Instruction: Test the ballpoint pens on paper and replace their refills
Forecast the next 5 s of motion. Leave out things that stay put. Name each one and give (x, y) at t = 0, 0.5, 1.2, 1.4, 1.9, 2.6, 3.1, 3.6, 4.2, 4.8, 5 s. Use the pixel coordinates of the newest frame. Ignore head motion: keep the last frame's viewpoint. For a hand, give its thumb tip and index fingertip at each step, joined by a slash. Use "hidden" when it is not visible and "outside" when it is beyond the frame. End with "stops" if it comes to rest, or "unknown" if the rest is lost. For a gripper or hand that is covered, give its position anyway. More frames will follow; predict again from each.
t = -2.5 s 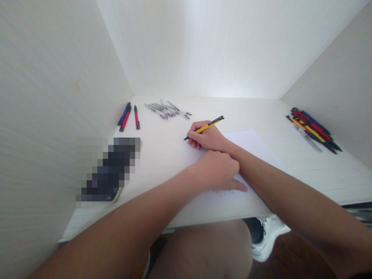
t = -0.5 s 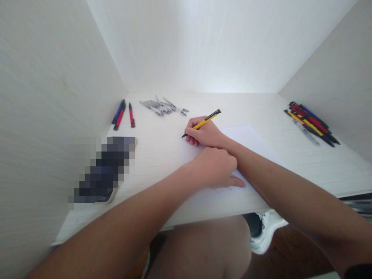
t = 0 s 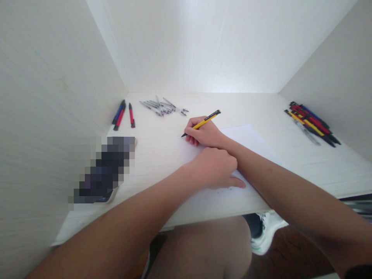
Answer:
yellow ballpoint pen barrel: (201, 123) (202, 123) (217, 109) (220, 101) (215, 110) (218, 114) (217, 116) stops
right hand: (186, 132)/(189, 135) (186, 132)/(190, 135) (198, 111)/(203, 121) (203, 98)/(208, 106) (206, 109)/(205, 93) (210, 113)/(203, 99) (208, 115)/(200, 102) (207, 117)/(199, 104) (206, 117)/(198, 103) (204, 114)/(199, 105) (203, 110)/(203, 109)

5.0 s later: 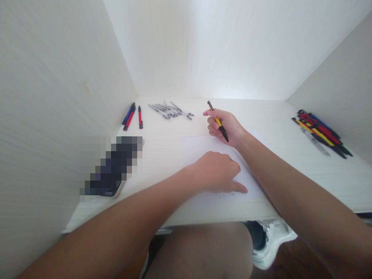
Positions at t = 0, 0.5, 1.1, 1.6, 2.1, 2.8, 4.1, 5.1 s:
yellow ballpoint pen barrel: (218, 122) (223, 114) (218, 108) (208, 124) (207, 130) (207, 133) (237, 120) (230, 123)
left hand: (248, 191)/(226, 181) (248, 189)/(227, 179) (247, 189)/(226, 179) (247, 189)/(226, 179) (247, 189)/(226, 179) (247, 189)/(225, 179) (242, 139)/(229, 147) (224, 129)/(218, 145)
right hand: (207, 115)/(208, 114) (215, 97)/(212, 103) (208, 104)/(211, 108) (200, 123)/(204, 130) (196, 131)/(203, 137) (197, 136)/(211, 142) (244, 70)/(249, 101) (251, 70)/(243, 106)

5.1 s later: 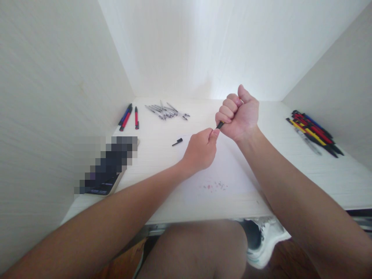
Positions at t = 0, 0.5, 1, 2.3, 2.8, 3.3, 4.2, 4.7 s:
left hand: (217, 129)/(212, 144) (220, 128)/(214, 143) (221, 125)/(217, 141) (221, 127)/(217, 135) (217, 125)/(217, 137) (221, 127)/(214, 133) (220, 128)/(213, 134) (216, 124)/(216, 133)
right hand: (240, 71)/(234, 106) (233, 72)/(236, 104) (233, 89)/(240, 107) (226, 93)/(232, 111) (224, 94)/(231, 112) (225, 91)/(232, 110) (224, 90)/(231, 111) (227, 91)/(233, 110)

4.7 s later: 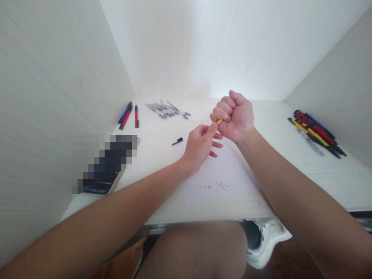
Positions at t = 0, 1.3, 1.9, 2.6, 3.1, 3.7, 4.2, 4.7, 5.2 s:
yellow ballpoint pen barrel: (220, 122) (220, 120) (220, 120) (233, 110) (232, 109) (230, 113) (224, 118) stops
black pen grip and tip section: hidden hidden hidden (212, 127) (206, 132) (204, 134) (205, 136) (205, 145) (203, 139)
thin ink refill: hidden hidden hidden (220, 120) (218, 123) (215, 127) (214, 131) (212, 136) (208, 126)
left hand: (217, 123)/(217, 132) (210, 123)/(218, 134) (211, 124)/(218, 133) (210, 127)/(212, 133) (214, 128)/(216, 130) (214, 136)/(216, 137) (211, 139)/(217, 134) (211, 146)/(217, 131) (209, 135)/(211, 124)
right hand: (229, 89)/(234, 108) (231, 88)/(235, 107) (231, 88)/(236, 107) (246, 84)/(247, 102) (241, 86)/(244, 102) (237, 95)/(239, 106) (228, 101)/(230, 109) (223, 104)/(225, 111) (216, 102)/(220, 111)

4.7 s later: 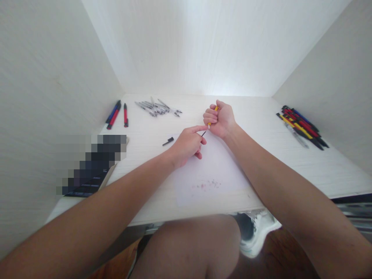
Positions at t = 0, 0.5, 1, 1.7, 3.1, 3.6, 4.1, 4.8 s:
black pen grip and tip section: (197, 142) (195, 136) (190, 133) (192, 142) (200, 138) (195, 137) (193, 128) (189, 137)
thin ink refill: (204, 133) (199, 124) (193, 120) (202, 114) (210, 115) (209, 117) stops
left hand: (203, 143)/(209, 128) (200, 132)/(202, 121) (195, 121)/(196, 121) (198, 124)/(201, 127) (207, 130)/(214, 128) (202, 134)/(206, 125) (199, 132)/(200, 130) (190, 139)/(192, 141)
right hand: (214, 101)/(216, 108) (207, 99)/(211, 108) (194, 117)/(199, 117) (205, 104)/(208, 107) (202, 112)/(209, 112) (202, 113)/(206, 113) stops

